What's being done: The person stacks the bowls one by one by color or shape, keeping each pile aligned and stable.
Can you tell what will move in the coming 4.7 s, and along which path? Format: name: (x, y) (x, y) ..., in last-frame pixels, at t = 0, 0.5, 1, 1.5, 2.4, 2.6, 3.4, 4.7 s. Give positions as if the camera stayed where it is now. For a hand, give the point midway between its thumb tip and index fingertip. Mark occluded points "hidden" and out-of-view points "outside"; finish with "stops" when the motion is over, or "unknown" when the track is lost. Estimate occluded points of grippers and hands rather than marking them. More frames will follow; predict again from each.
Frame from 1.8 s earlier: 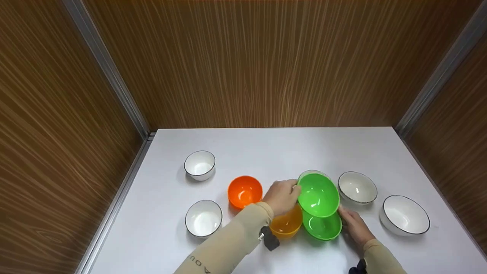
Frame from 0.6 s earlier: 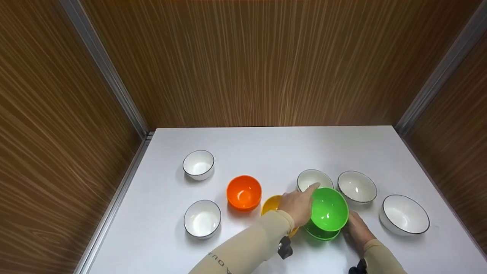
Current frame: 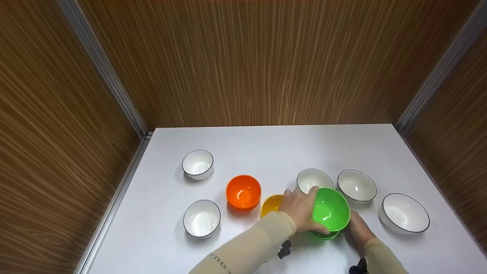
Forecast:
green plastic bowl: (330, 209) (328, 213) (326, 216) stops
left hand: (327, 207) (321, 215) (319, 214) (319, 214) (321, 215) (322, 215) (322, 215) (215, 195)

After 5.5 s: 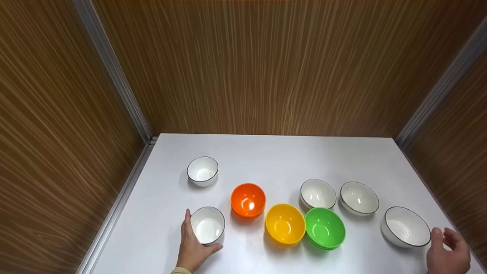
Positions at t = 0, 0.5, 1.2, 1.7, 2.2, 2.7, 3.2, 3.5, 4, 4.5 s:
white bowl with black rim: (406, 227) (406, 227) (406, 227) (406, 227) (404, 225) (404, 225) (405, 221) (401, 208) (368, 180) hidden
right hand: (446, 226) (447, 240) (431, 228) (408, 214) (402, 214) (399, 213) (401, 209) (399, 196) (367, 173) unknown

